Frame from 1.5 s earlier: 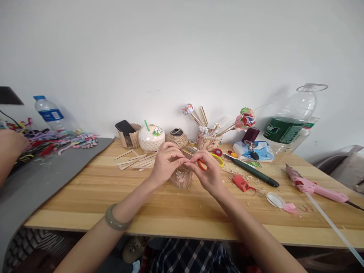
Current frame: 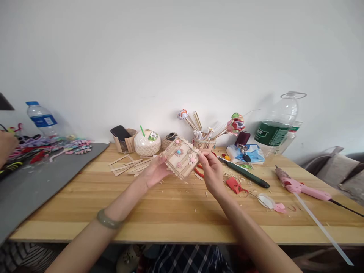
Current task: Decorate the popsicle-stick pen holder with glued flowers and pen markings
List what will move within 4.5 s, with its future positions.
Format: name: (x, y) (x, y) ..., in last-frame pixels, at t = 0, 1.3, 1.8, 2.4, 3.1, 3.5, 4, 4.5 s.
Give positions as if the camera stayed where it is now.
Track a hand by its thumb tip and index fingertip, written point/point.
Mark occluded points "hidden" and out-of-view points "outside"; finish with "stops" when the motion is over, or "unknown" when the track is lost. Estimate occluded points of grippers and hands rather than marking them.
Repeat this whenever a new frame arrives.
decorated popsicle-stick pen holder: (182, 158) (172, 149) (172, 149) (170, 149) (168, 152) (164, 152) (153, 148) (160, 147)
left hand: (168, 156)/(177, 148) (167, 153)/(162, 143) (161, 149)/(167, 145) (156, 149)/(169, 145) (157, 151)/(173, 149) (159, 150)/(174, 151) (155, 149)/(168, 145) (147, 146)/(165, 143)
right hand: (200, 154)/(198, 158) (187, 162)/(184, 170) (183, 163)/(182, 168) (199, 154)/(198, 150) (180, 165)/(184, 169) (199, 159)/(201, 166) (218, 143)/(213, 147) (194, 155)/(193, 156)

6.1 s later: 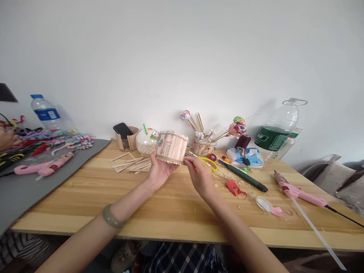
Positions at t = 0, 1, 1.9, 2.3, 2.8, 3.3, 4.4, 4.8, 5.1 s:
decorated popsicle-stick pen holder: (172, 148) hidden (176, 153) (177, 154) (177, 154) (178, 153) (185, 160) stops
right hand: (185, 160)/(184, 160) (206, 150)/(203, 146) (195, 153)/(191, 154) (196, 157)/(197, 163) (202, 159)/(198, 163) (202, 150)/(193, 150) (185, 168)/(190, 147) (185, 173)/(188, 148) (186, 172)/(189, 148)

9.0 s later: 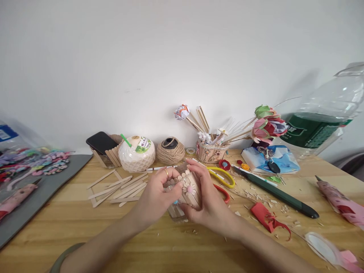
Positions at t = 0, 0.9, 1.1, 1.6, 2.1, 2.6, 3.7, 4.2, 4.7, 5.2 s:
left hand: (181, 183)/(182, 188) (181, 185)/(182, 187) (180, 187)/(179, 187) (180, 187)/(182, 187) (186, 185)/(179, 188) (181, 177)/(182, 186) (180, 173)/(178, 187) (173, 167)/(168, 181) (175, 167)/(170, 182) (173, 165)/(172, 180)
right hand: (186, 203)/(186, 167) (186, 201)/(186, 167) (185, 202)/(185, 169) (184, 201)/(185, 168) (184, 201)/(185, 168) (185, 201)/(186, 168) (186, 208)/(186, 168) (188, 199)/(187, 188) (190, 203)/(182, 198) (183, 220)/(184, 168)

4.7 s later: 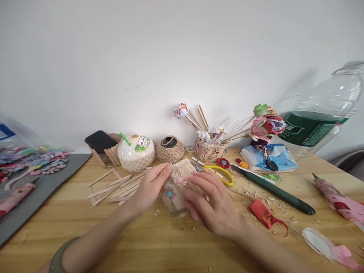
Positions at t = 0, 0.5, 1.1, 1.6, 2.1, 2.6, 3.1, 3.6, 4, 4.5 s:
decorated popsicle-stick pen holder: (180, 187) (178, 187) (183, 182) (188, 174) (182, 169) (183, 172) stops
left hand: (175, 165)/(170, 180) (172, 163)/(171, 178) (164, 167)/(171, 163) (169, 181)/(175, 154) (183, 183)/(172, 157) (185, 184)/(174, 159) (186, 184)/(176, 159) stops
right hand: (189, 201)/(182, 195) (183, 217)/(184, 167) (187, 206)/(194, 158) (189, 194)/(207, 153) (195, 190)/(192, 155) (196, 181)/(191, 157) (195, 184)/(189, 161) (195, 185)/(191, 162) (197, 189)/(190, 168) (195, 186)/(189, 166)

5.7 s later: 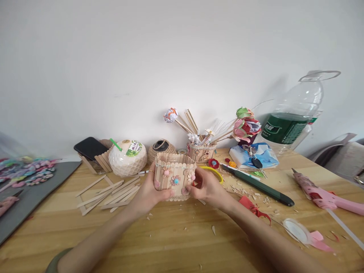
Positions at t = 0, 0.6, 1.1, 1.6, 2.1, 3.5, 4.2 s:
decorated popsicle-stick pen holder: (175, 176) (175, 176) (174, 177) (173, 176) (174, 178) (166, 177) (161, 189)
left hand: (176, 189)/(169, 165) (176, 189)/(166, 163) (176, 189)/(167, 167) (174, 186)/(166, 166) (175, 187)/(168, 168) (158, 196)/(161, 163) outside
right hand: (187, 189)/(187, 180) (187, 189)/(186, 180) (186, 189)/(184, 178) (185, 186)/(178, 170) (184, 184)/(184, 178) (206, 168)/(204, 176) outside

